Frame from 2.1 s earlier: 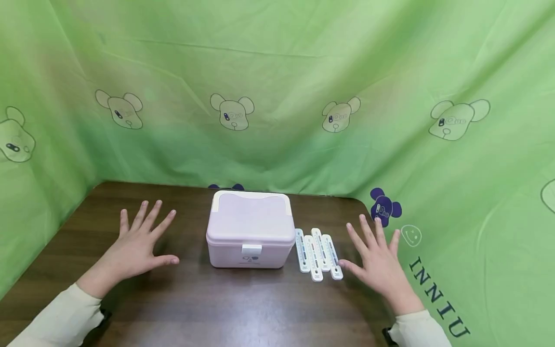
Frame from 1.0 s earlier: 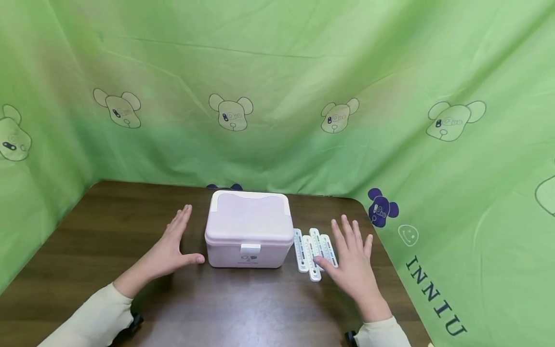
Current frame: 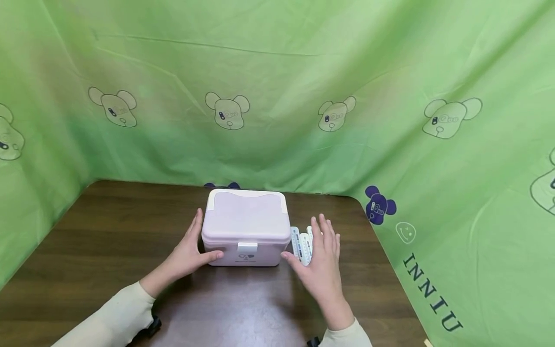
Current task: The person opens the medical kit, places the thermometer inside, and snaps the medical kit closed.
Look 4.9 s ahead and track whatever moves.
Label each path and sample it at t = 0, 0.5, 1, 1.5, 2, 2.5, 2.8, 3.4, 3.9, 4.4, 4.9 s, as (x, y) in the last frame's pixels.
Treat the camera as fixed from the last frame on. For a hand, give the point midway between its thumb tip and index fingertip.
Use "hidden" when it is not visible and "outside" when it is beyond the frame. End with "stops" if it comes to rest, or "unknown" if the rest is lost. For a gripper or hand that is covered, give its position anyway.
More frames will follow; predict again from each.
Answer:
left hand: (226, 230) (230, 229) (231, 228) (235, 228) (239, 228) (237, 228) stops
right hand: (313, 236) (297, 239) (279, 246) (265, 249) (270, 239) (271, 239) (271, 239) (273, 243) (272, 252) (271, 255) (296, 255)

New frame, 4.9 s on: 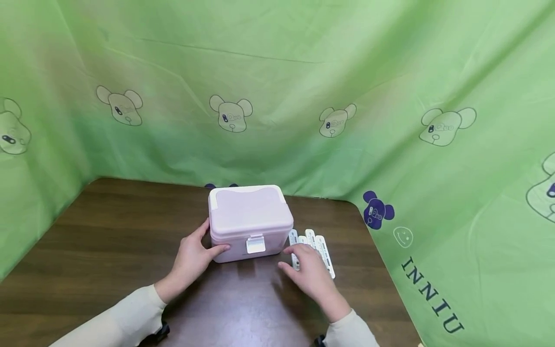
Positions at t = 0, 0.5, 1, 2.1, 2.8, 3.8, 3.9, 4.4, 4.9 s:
left hand: (235, 230) (222, 228) (222, 226) (222, 225) (224, 198) (229, 176) (229, 178) (230, 183) (228, 186)
right hand: (296, 257) (302, 239) (295, 232) (300, 230) (308, 202) (297, 184) (296, 186) (292, 189) (291, 192)

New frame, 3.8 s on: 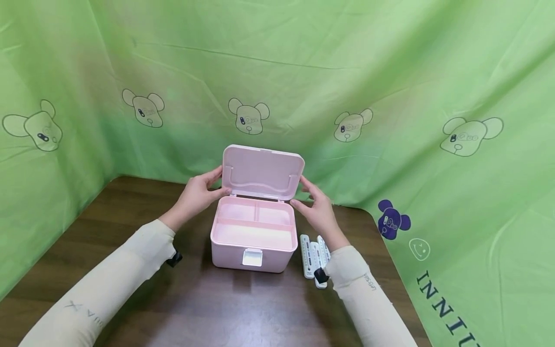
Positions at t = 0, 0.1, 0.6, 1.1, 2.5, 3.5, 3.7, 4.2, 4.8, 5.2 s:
left hand: (243, 177) (243, 179) (243, 183) (242, 186) (237, 196) (238, 237) (238, 238) (239, 234) stops
right hand: (309, 188) (308, 189) (304, 192) (303, 195) (313, 201) (348, 248) (352, 259) (356, 271) (354, 278) (359, 282)

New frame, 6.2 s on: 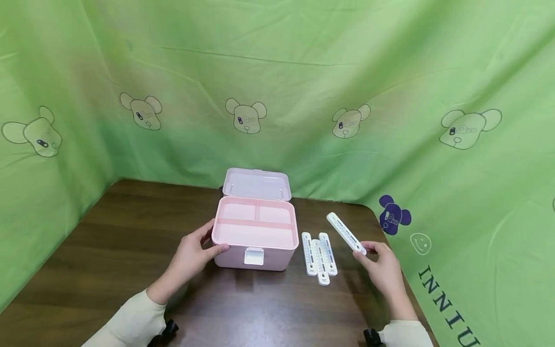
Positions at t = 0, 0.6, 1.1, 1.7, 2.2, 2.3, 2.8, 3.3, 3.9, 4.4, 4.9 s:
thermometer in white case: (346, 233) (325, 223) (307, 227) (288, 235) (275, 234) (273, 234) (258, 235) (243, 235) stops
right hand: (372, 248) (356, 234) (339, 231) (320, 232) (308, 232) (305, 232) (293, 233) (279, 236) (280, 239) (281, 239) (291, 230)

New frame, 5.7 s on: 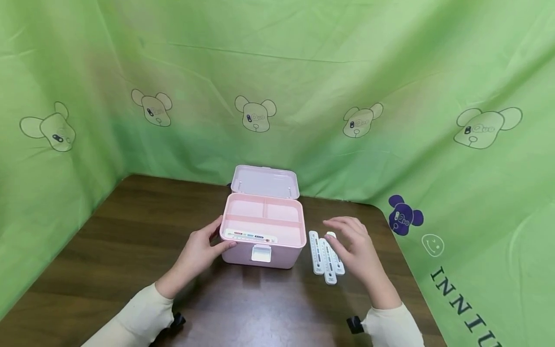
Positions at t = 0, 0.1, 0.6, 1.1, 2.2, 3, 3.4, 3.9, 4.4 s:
thermometer in white case: (336, 255) (336, 255) (336, 255) (336, 255) (335, 255) (347, 254) (342, 241) (339, 230) (321, 232)
right hand: (340, 230) (347, 232) (361, 250) (364, 260) (353, 268) (369, 268) (370, 256) (372, 241) (355, 235)

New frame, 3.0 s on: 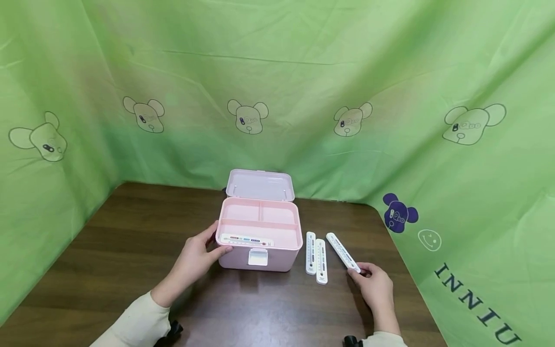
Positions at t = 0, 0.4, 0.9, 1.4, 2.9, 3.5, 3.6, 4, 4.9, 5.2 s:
thermometer in white case: (343, 253) (338, 239) (334, 227) (317, 229) (286, 229) (273, 228) (270, 228) (261, 229) (248, 229) (247, 230)
right hand: (366, 267) (367, 255) (368, 239) (351, 234) (320, 230) (307, 229) (304, 229) (297, 230) (284, 231) (284, 232)

